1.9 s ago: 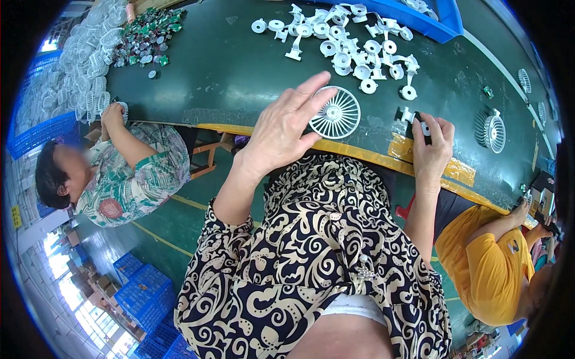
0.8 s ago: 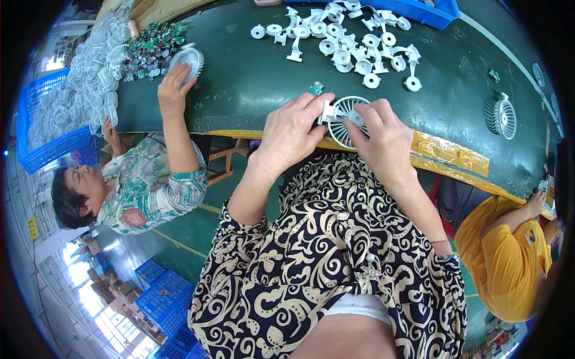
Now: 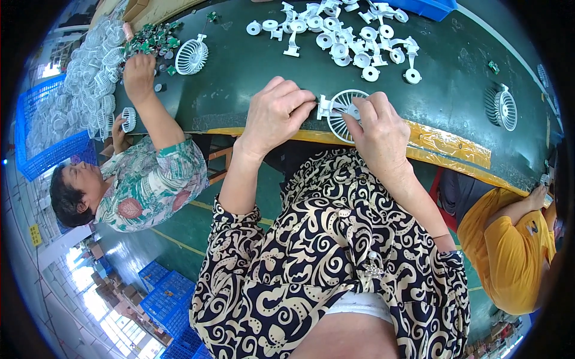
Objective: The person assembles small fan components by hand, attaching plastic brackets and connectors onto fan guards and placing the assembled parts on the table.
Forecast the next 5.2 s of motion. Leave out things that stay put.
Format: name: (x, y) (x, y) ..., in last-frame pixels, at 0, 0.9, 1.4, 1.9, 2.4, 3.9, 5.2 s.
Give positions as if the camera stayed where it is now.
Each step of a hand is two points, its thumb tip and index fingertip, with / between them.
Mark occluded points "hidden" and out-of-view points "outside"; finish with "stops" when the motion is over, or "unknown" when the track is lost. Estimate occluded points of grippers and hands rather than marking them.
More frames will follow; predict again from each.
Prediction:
white round fan guard: (349, 116) (350, 115) (351, 113) (478, 106) (506, 124) stops
white round fan guard: (191, 57) (191, 57) (191, 57) (188, 58) (302, 89) (358, 114) (487, 105)
white round fan guard: hidden hidden hidden (123, 128) (123, 128) (123, 128) (212, 74)
white plastic bracket: (340, 109) (339, 111) (340, 110) (477, 97) (506, 112) stops
white plastic bracket: (411, 68) (411, 68) (411, 68) (411, 68) (415, 75) (345, 113) (486, 96)
left hand: (309, 104)/(312, 99) (315, 114)/(314, 116) (332, 102)/(315, 85) (201, 69)/(182, 64) (334, 126)/(323, 90) (321, 113)/(322, 111) (246, 81)/(227, 72)
right hand: (350, 119)/(357, 104) (349, 124)/(358, 116) (343, 124)/(353, 112) (469, 121)/(477, 112) (406, 74)/(414, 68) (358, 124)/(362, 110) (405, 70)/(413, 63)

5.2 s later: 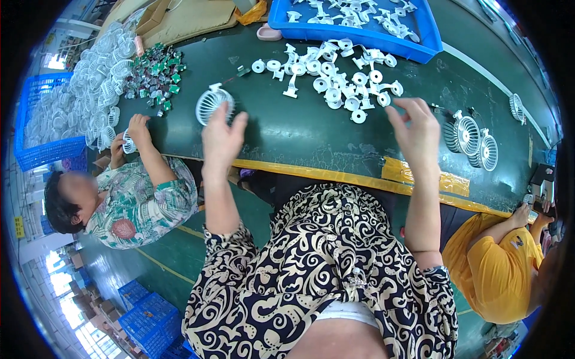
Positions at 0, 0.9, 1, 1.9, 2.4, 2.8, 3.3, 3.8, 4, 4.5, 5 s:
white round fan guard: (214, 106) (317, 128) (313, 133) (326, 138) (326, 143) (326, 142) (332, 145) (444, 143) (481, 156) (481, 150) (481, 150)
white round fan guard: hidden (124, 141) (124, 141) (124, 141) (124, 141) (124, 141) (124, 141) (184, 107) (188, 107) (311, 122) (322, 124)
white plastic bracket: (384, 96) (383, 96) (381, 99) (410, 135) (334, 141) (319, 140) (322, 144) (436, 133) (478, 146) stops
left hand: (243, 114)/(225, 104) (286, 133)/(296, 105) (283, 140)/(283, 112) (288, 139)/(285, 146) (299, 143)/(300, 142) (301, 143)/(299, 143) (314, 136)/(296, 116) (216, 99)/(193, 95) (217, 106)/(202, 107) (300, 152)/(301, 130) (294, 147)/(288, 117)
right hand: (389, 110)/(397, 103) (376, 106)/(381, 105) (371, 107)/(375, 106) (409, 138)/(416, 131) (340, 148)/(344, 131) (332, 148)/(333, 136) (325, 155)/(329, 142) (424, 153)/(438, 144) (463, 148)/(473, 145) (400, 105)/(400, 92) (396, 99)/(395, 87)

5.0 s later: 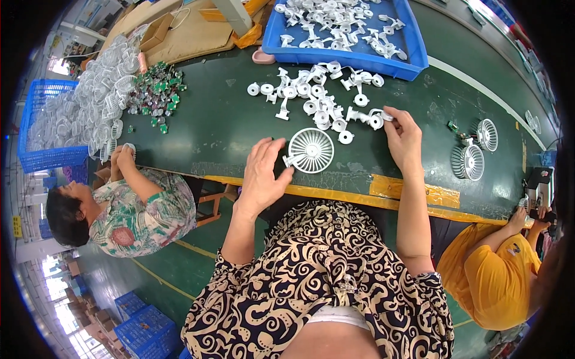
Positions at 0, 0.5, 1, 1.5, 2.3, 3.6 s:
white round fan guard: (311, 150) (315, 174) (316, 170) (315, 162) (319, 167) (449, 158)
white round fan guard: hidden hidden (126, 150) (126, 150) (126, 150) (190, 114)
white plastic bracket: (382, 116) (378, 107) (404, 101) (419, 133) (307, 167) (446, 151)
left hand: (288, 170)/(282, 141) (290, 163)/(288, 156) (285, 163)/(287, 159) (285, 160)/(286, 159) (291, 166)/(289, 167) (187, 121)/(177, 112)
right hand: (386, 120)/(385, 109) (391, 118)/(387, 108) (409, 110)/(414, 95) (420, 139)/(426, 131) (320, 174)/(325, 168) (380, 127)/(391, 118)

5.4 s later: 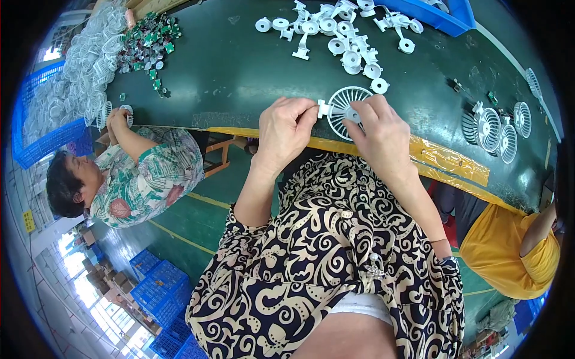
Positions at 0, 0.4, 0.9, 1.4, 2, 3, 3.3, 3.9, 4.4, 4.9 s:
white round fan guard: (350, 112) (345, 112) (362, 113) (493, 104) (534, 129) stops
white round fan guard: (126, 115) (126, 115) (126, 115) (175, 69) (284, 102) (337, 109) (354, 112) (348, 113) (359, 114) (488, 96)
white plastic bracket: (339, 111) (339, 110) (351, 111) (480, 92) (481, 98) (481, 98) (481, 98) (481, 98) (481, 98) hidden
white plastic bracket: (403, 39) (403, 39) (403, 39) (403, 39) (409, 36) (426, 107) (377, 109) (338, 111) (348, 111) (484, 87)
left hand: (314, 109)/(315, 108) (322, 104)/(312, 108) (332, 102)/(322, 84) (210, 71)/(190, 62) (331, 128)/(294, 86) (309, 105)/(305, 98) (318, 115)/(315, 111) (318, 108)/(313, 110) (334, 106)/(315, 82) (323, 106)/(322, 89)
right hand: (350, 123)/(355, 108) (352, 119)/(357, 118) (353, 148)/(365, 118) (462, 91)/(470, 87) (416, 38)/(417, 21) (427, 115)/(437, 102) (378, 118)/(389, 102) (349, 119)/(353, 107) (345, 142)/(357, 114) (470, 99)/(481, 103)

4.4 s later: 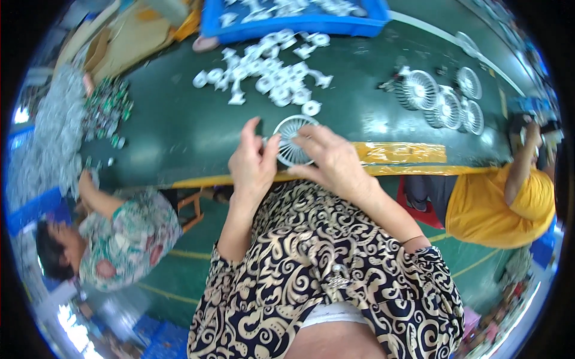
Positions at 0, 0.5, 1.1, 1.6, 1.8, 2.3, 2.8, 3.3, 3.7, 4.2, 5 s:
white round fan guard: (296, 140) (421, 78) (445, 77) stops
white round fan guard: hidden (88, 179) (88, 179) (88, 179) (88, 179) (132, 146) (225, 134) (261, 138) (283, 142) (286, 142) (286, 135)
white plastic bracket: (287, 141) (415, 72) (444, 69) stops
white plastic bracket: (316, 77) (316, 77) (319, 79) (319, 83) (349, 97) (370, 100) (366, 96) (366, 97) (312, 125) (281, 138) (278, 136)
left hand: (276, 139)/(255, 122) (267, 142)/(263, 127) (275, 137)/(272, 126) (272, 140)/(270, 130) (244, 134)/(240, 126) (139, 147)/(132, 142) (267, 166)/(259, 141) (238, 144)/(234, 138) (255, 148)/(252, 147) (258, 148)/(256, 145) (271, 130)/(246, 117)
right hand: (294, 169)/(298, 141) (406, 89)/(418, 88) (328, 90)/(334, 83) (316, 84)/(318, 66) (349, 92)/(356, 78) (375, 99)/(374, 88) (366, 99)/(372, 88) (365, 102)/(373, 90) (316, 133)/(321, 115) (294, 142)/(295, 127) (291, 140)/(296, 133)

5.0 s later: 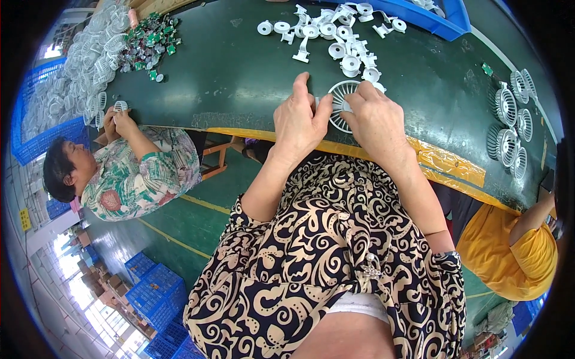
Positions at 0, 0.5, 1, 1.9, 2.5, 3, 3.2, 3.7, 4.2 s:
white round fan guard: (347, 106) (425, 119) (492, 117) stops
white round fan guard: (120, 108) (120, 108) (120, 108) (194, 81) (280, 95) (288, 87) (298, 88) (341, 121) (334, 120)
white plastic bracket: (337, 105) (416, 112) (490, 109) stops
white plastic bracket: (372, 88) (372, 88) (380, 84) (422, 84) (419, 83) (415, 82) (415, 83) (333, 112) (333, 113)
left hand: (329, 97)/(306, 78) (325, 103)/(317, 85) (323, 105)/(324, 94) (248, 85)/(227, 75) (262, 109)/(288, 72) (266, 96)/(258, 78) (273, 99)/(267, 86) (312, 119)/(309, 108) (304, 119)/(304, 116)
right hand: (347, 114)/(354, 108) (416, 142)/(427, 124) (370, 90)/(383, 77) (417, 90)/(424, 84) (414, 89)/(422, 84) (414, 91)/(424, 82) (415, 94)/(425, 84) (342, 124)/(349, 110) (345, 123)/(350, 108)

